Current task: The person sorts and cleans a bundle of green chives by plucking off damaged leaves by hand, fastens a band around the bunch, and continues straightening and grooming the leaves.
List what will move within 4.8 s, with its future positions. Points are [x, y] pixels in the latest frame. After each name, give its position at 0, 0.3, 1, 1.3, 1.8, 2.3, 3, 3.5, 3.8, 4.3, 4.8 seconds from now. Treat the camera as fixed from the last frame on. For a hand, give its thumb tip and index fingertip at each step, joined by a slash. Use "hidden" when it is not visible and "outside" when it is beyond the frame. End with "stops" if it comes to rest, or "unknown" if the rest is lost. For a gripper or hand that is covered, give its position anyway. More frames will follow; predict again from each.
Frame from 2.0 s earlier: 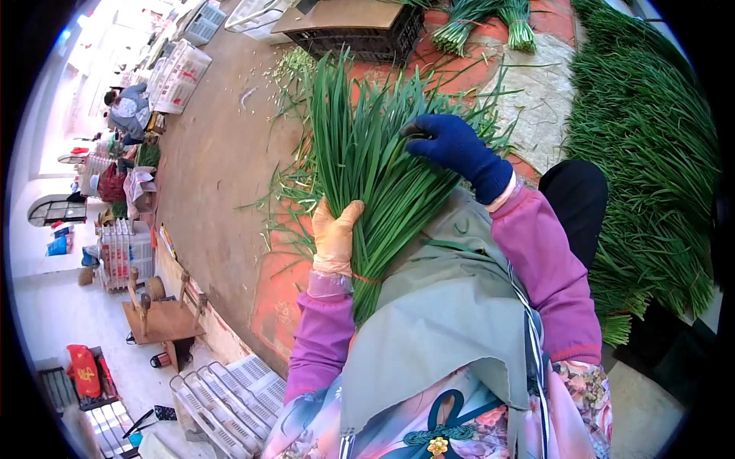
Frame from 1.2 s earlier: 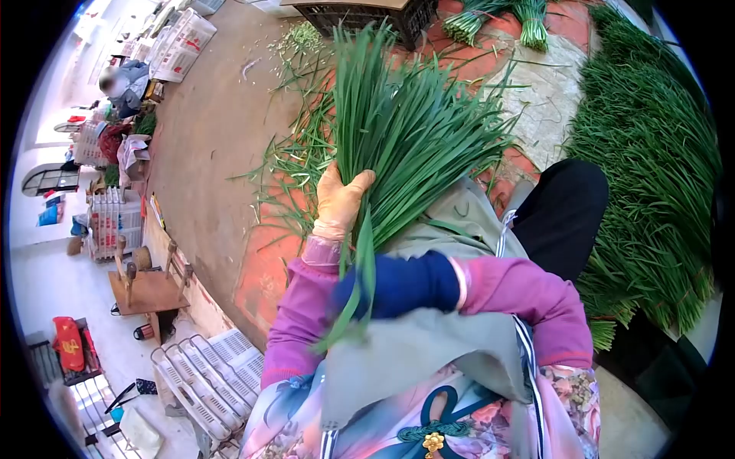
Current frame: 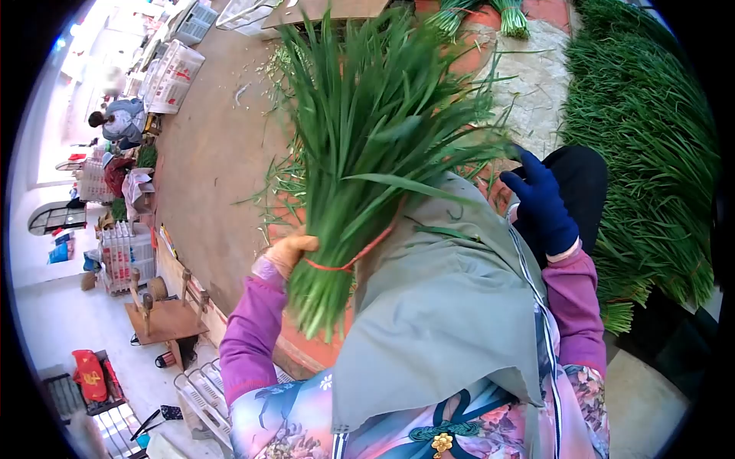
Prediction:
bundle of green chives with red band: [354, 166] [364, 175] [351, 177] [353, 173] [361, 168] [364, 168] [368, 168] stops
left hand: [315, 244]/[336, 223] [355, 225]/[329, 178] [324, 190]/[324, 185] [333, 191]/[332, 181] [332, 190]/[335, 183] [338, 191]/[336, 180] [343, 191]/[341, 179] stops
right hand: [504, 179]/[509, 150] [492, 189]/[491, 168] [387, 210]/[370, 197] [398, 222]/[368, 200] [388, 232]/[375, 208] [410, 141]/[390, 129] [425, 131]/[424, 112] [413, 136]/[412, 114] [425, 116]/[427, 118] [414, 135]/[411, 129] [458, 97]/[448, 94]

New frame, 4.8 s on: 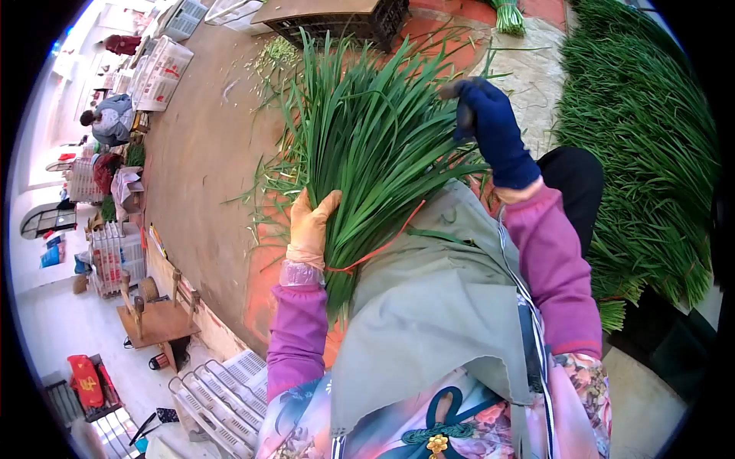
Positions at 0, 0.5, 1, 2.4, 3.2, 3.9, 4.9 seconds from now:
bundle of green chives with red band: [362, 170] [350, 168] [348, 185] [389, 188] [398, 184] [403, 185] [372, 179]
left hand: [337, 194]/[332, 180] [330, 196]/[324, 183] [301, 201]/[308, 194] [340, 227]/[340, 210] [350, 227]/[348, 209] [350, 226]/[347, 207] [355, 256]/[299, 194]
right hand: [455, 98]/[445, 94] [369, 201]/[358, 168] [393, 237]/[364, 216] [481, 11]/[461, 35] [429, 9]/outside [491, 63]/[439, 26] [564, 134]/[552, 127]

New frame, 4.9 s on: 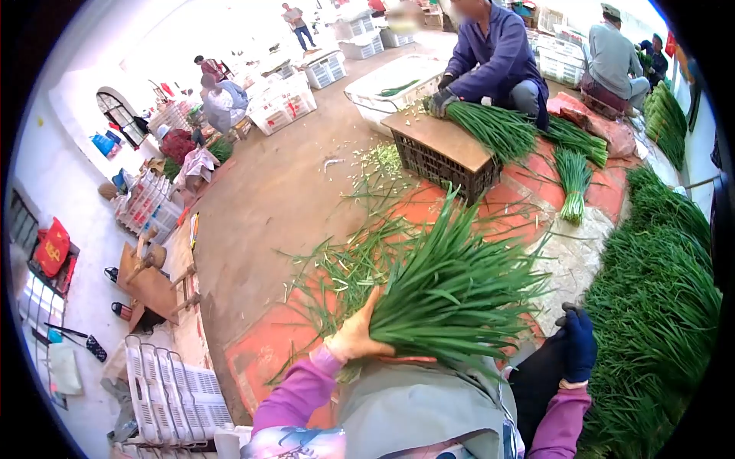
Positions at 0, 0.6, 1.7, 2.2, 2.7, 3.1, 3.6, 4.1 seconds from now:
bundle of green chives with red band: [431, 304] [438, 290] [443, 298] [449, 310] [434, 316] [445, 312] [442, 314] [475, 307]
left hand: [391, 351]/[374, 289] [407, 304]/[406, 282] [425, 328]/[404, 275] [433, 328]/[437, 304] [431, 320]/[433, 309] [431, 308]/[435, 306] [415, 326]/[423, 288] [397, 320]/[410, 327]
right hand: [573, 314]/[566, 308] [545, 317]/[541, 313] [475, 305]/[481, 296] [481, 283]/[480, 275] [491, 285]/[492, 278] [499, 318]/[499, 310] [505, 356]/[504, 346] [432, 304]/[432, 281]

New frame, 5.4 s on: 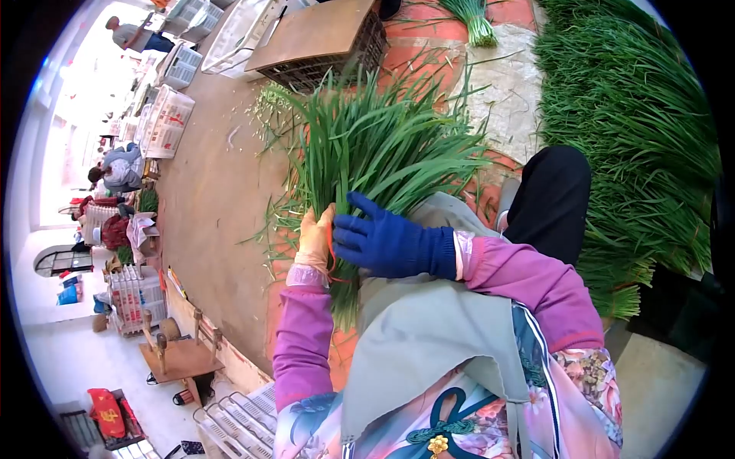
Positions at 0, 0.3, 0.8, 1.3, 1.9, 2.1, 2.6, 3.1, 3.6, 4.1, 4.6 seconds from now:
right hand: [362, 261]/[344, 249] [395, 211]/[407, 198] [404, 200]/[403, 192] [396, 234]/[371, 207] [376, 248]/[345, 214] [384, 235]/[363, 216] [385, 241]/[361, 222] [383, 192]/[377, 169] [401, 153]/[398, 135] [422, 75]/[414, 69] [395, 236]/[375, 219]

